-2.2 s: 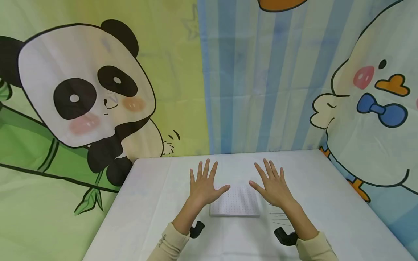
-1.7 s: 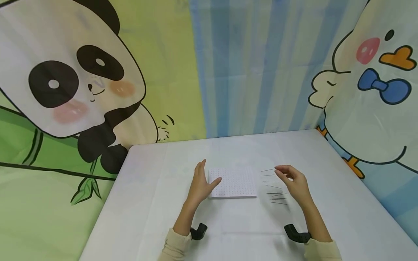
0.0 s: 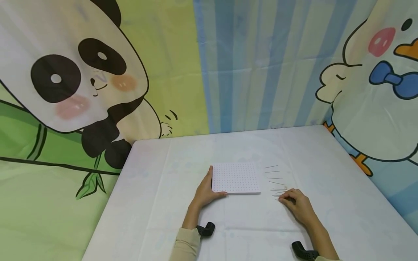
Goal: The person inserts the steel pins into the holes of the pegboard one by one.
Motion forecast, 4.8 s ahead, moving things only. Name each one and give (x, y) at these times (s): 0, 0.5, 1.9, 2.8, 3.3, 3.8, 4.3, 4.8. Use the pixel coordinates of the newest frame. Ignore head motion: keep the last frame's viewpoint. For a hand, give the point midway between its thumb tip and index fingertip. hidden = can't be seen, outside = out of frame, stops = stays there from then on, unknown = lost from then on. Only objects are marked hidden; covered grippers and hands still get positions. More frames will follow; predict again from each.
thin steel pin: (280, 200) (271, 186) (252, 186) stops
right hand: (279, 200) (271, 184) (251, 186) (250, 188) (266, 182) (283, 190) (280, 193) (281, 193)

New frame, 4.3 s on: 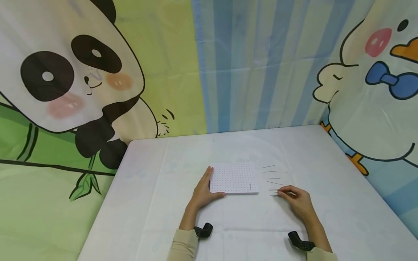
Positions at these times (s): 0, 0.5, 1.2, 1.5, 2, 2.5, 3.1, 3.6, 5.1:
thin steel pin: (278, 196) (278, 196) (277, 196) (276, 197) (277, 195) (279, 183) (252, 181) (249, 184) (249, 184)
right hand: (278, 193) (278, 193) (278, 197) (277, 199) (278, 194) (278, 181) (253, 179) (250, 183) (250, 185)

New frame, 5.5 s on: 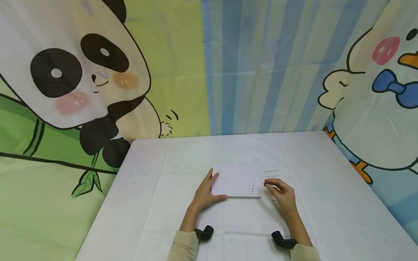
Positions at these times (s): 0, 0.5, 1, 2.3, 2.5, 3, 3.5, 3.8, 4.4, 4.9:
thin steel pin: (276, 200) (276, 200) (279, 199) (276, 197) (275, 192) (275, 182) (258, 183) (252, 184) stops
right hand: (266, 186) (279, 195) (278, 199) (275, 198) (275, 192) (275, 181) (259, 180) (255, 182) (253, 184) (252, 184)

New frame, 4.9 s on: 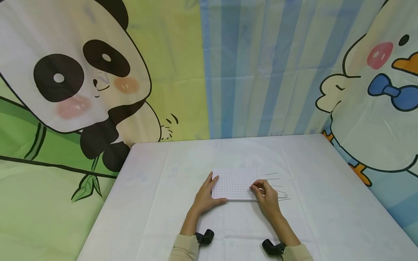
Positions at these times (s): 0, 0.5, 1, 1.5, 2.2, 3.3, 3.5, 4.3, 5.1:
thin steel pin: hidden hidden hidden hidden (278, 198) (279, 198) (279, 199) (278, 189) (255, 181)
right hand: (252, 186) (251, 187) (250, 189) (251, 188) (275, 190) (279, 201) (279, 201) (278, 189) (256, 180)

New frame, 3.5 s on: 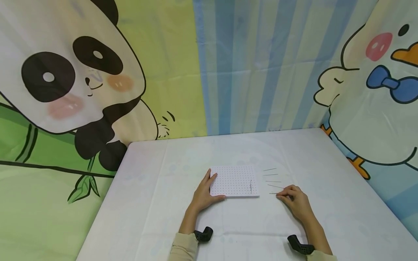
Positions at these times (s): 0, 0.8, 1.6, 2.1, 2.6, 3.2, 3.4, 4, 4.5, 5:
thin steel pin: (277, 195) (276, 186) (253, 178) (249, 181) stops
right hand: (277, 197) (276, 185) (254, 177) (250, 178) (249, 180) (249, 181) (248, 181) (254, 177) (274, 182) (277, 191)

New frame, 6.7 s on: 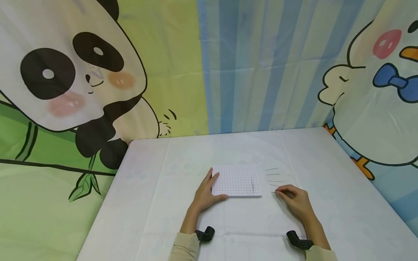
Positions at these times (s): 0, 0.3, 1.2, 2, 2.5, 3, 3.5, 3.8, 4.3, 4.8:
thin steel pin: (277, 192) (277, 193) (278, 194) (279, 199) (279, 200) (279, 199) (274, 181) (259, 175) (251, 177) (251, 177)
right hand: (276, 193) (276, 193) (277, 194) (279, 197) (279, 201) (278, 200) (274, 180) (260, 174) (252, 176) (250, 177)

